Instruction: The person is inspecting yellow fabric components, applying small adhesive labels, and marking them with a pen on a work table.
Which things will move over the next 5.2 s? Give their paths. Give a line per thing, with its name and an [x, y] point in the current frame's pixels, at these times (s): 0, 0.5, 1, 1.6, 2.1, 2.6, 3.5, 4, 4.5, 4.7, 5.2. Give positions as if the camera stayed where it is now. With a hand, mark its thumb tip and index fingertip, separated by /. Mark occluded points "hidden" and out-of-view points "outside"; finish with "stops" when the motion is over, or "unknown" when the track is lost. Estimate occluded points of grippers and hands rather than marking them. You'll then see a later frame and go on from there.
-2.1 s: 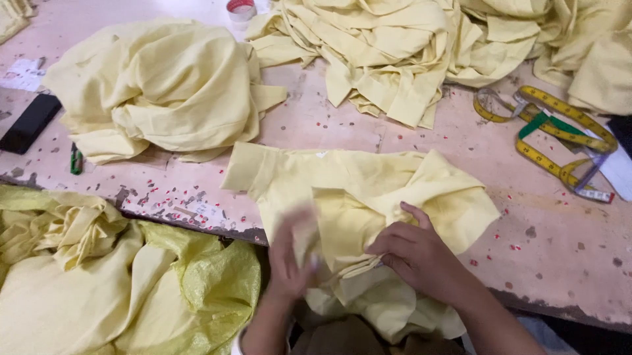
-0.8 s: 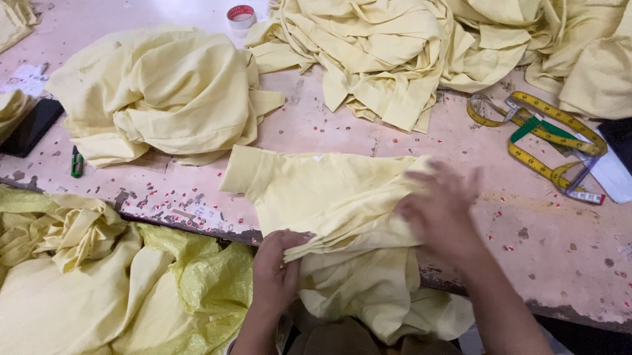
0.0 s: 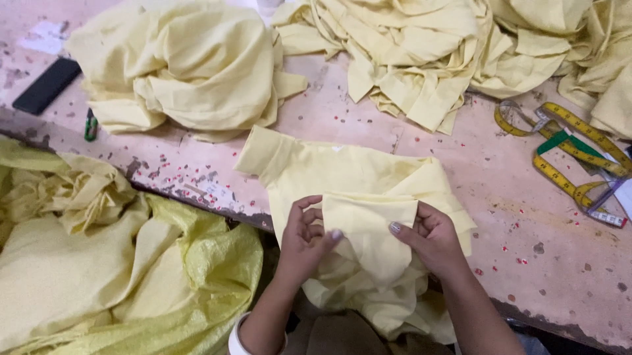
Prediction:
pale yellow shirt: [360, 222] [360, 222] [359, 220] [360, 219] [374, 202] [367, 195] [398, 176] [390, 170] [380, 170] [374, 153] [382, 166]
left hand: [335, 234]/[319, 201] [332, 237]/[326, 235] [323, 252]/[325, 264] [326, 235]/[326, 227] [336, 234]/[331, 209] [328, 221]/[318, 205] [331, 195]/[320, 193] [284, 89]/[282, 101] [272, 178]/[273, 187] [216, 114]/[200, 85] [322, 238]/[325, 255]
right hand: [389, 224]/[392, 214] [393, 228]/[392, 212] [411, 240]/[413, 263] [395, 231]/[411, 197] [526, 97]/[556, 51] [417, 139]/[411, 123] [504, 137]/[515, 132] [533, 152]/[535, 125] [528, 153]/[529, 128] [526, 157]/[529, 135] [527, 157]/[530, 135]

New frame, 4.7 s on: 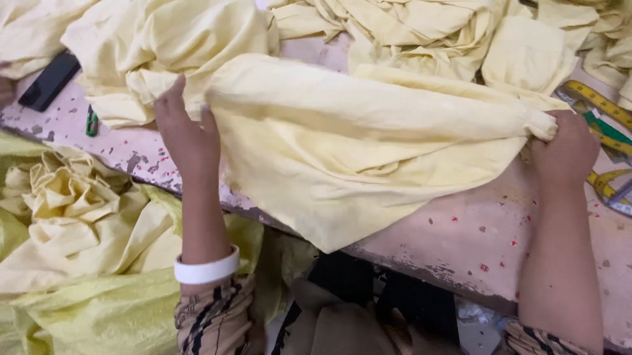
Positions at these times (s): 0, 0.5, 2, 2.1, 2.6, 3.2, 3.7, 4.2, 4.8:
pale yellow shirt: [370, 143] [385, 154] [383, 162] [382, 178] [393, 170] [398, 168] [354, 165] [390, 112] [440, 161]
left hand: [201, 107]/[181, 78] [314, 233]/[318, 250] [355, 293]/[344, 294] [323, 283]/[327, 278] [313, 109]/[300, 118] [303, 263]/[307, 261] [160, 79]/[146, 79] [221, 174]/[221, 167] [266, 145]/[243, 113]
right hand: [541, 142]/[546, 118] [542, 142]/[547, 118] [377, 279]/[370, 283] [385, 288]/[378, 293] [395, 277]/[390, 286] [434, 228]/[426, 221] [629, 129]/[617, 90] [595, 244]/[586, 223] outside

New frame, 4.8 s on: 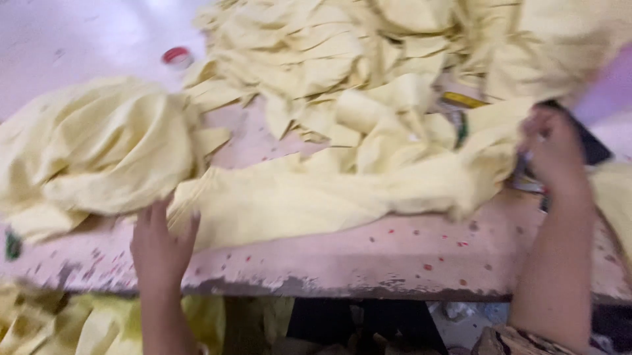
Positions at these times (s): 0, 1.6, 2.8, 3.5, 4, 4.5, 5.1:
pale yellow shirt: [351, 187] [402, 226] outside outside outside [619, 191] [619, 191]
left hand: [194, 216]/[165, 194] [397, 197]/[402, 185] [315, 154]/[317, 138] [538, 225]/[553, 220] [530, 226]/[543, 223] [466, 237]/[493, 228] [353, 203]/[353, 180]
right hand: [520, 125]/[524, 126] [417, 204]/[396, 192] outside outside outside [468, 234]/[487, 204] [355, 65]/[363, 45]

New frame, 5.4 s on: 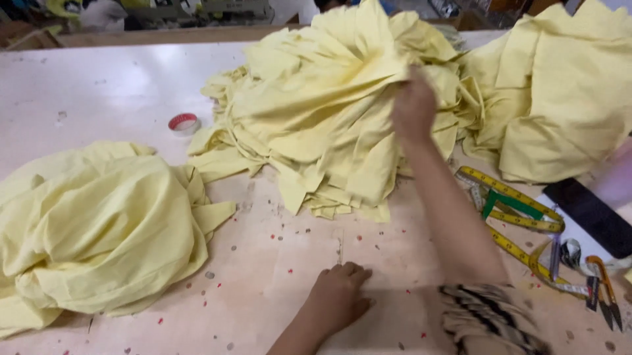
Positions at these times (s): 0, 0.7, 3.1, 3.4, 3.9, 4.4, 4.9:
pale yellow shirt with collar label: [331, 104] [378, 293] outside outside outside outside outside
left hand: [370, 303]/[370, 274] [256, 241]/[259, 245] outside/[298, 303] outside/[321, 347] outside [270, 307]/[267, 282] outside
right hand: [406, 85]/[401, 65] [380, 235]/[390, 197] [590, 258]/outside outside/[453, 343] [439, 340]/[442, 332] [529, 281]/[561, 232] outside/[483, 343]

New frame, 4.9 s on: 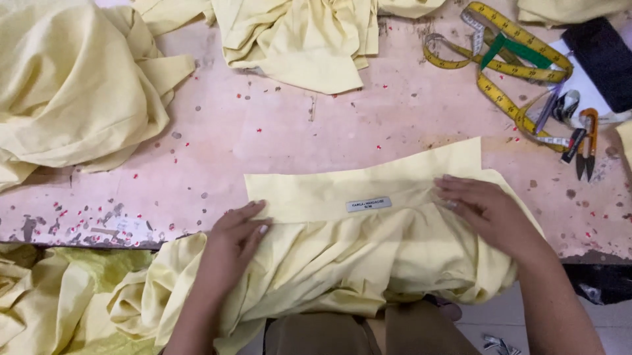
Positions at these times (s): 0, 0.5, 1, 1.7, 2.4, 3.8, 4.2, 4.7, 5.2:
pale yellow shirt with collar label: [360, 247] [366, 239] [356, 231] [364, 259] [378, 258] [377, 250] [374, 232] [378, 227] [370, 117]
left hand: [265, 228]/[272, 219] [254, 221]/[247, 207] [214, 198]/[217, 208] [218, 217]/[226, 206] [214, 189]/[225, 177] [202, 204]/[203, 209] [249, 161]/[254, 157] [226, 168]/[227, 168] outside
right hand: [455, 204]/[438, 189] [468, 189]/[484, 176] [491, 198]/[484, 201] [538, 214]/[528, 200] [588, 214]/[584, 201] [589, 241]/[583, 238] [512, 161]/[511, 144] [559, 160]/[558, 147] unknown

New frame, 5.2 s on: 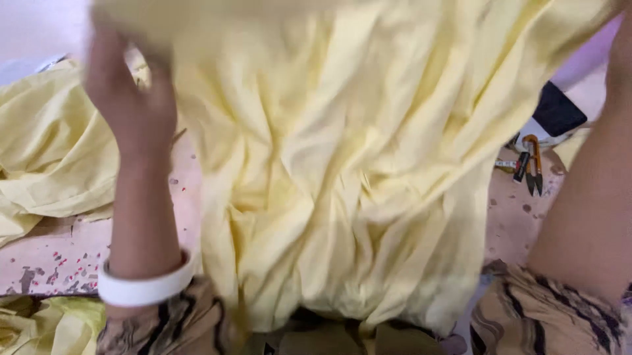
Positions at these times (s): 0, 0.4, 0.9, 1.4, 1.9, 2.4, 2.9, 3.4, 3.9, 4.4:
pale yellow shirt with collar label: [346, 158] [364, 246] [365, 252] [162, 277] [325, 261] [324, 280] [321, 314] [357, 233] [373, 227] [373, 233]
left hand: [150, 58]/[144, 63] [237, 202]/[252, 205] [303, 180]/[308, 191] [21, 190]/[30, 171] [296, 198]/[296, 189] [302, 240]/[304, 230] [320, 251]/[310, 243] [179, 219]/[168, 196] [382, 298]/[368, 287] [271, 261]/[267, 238]

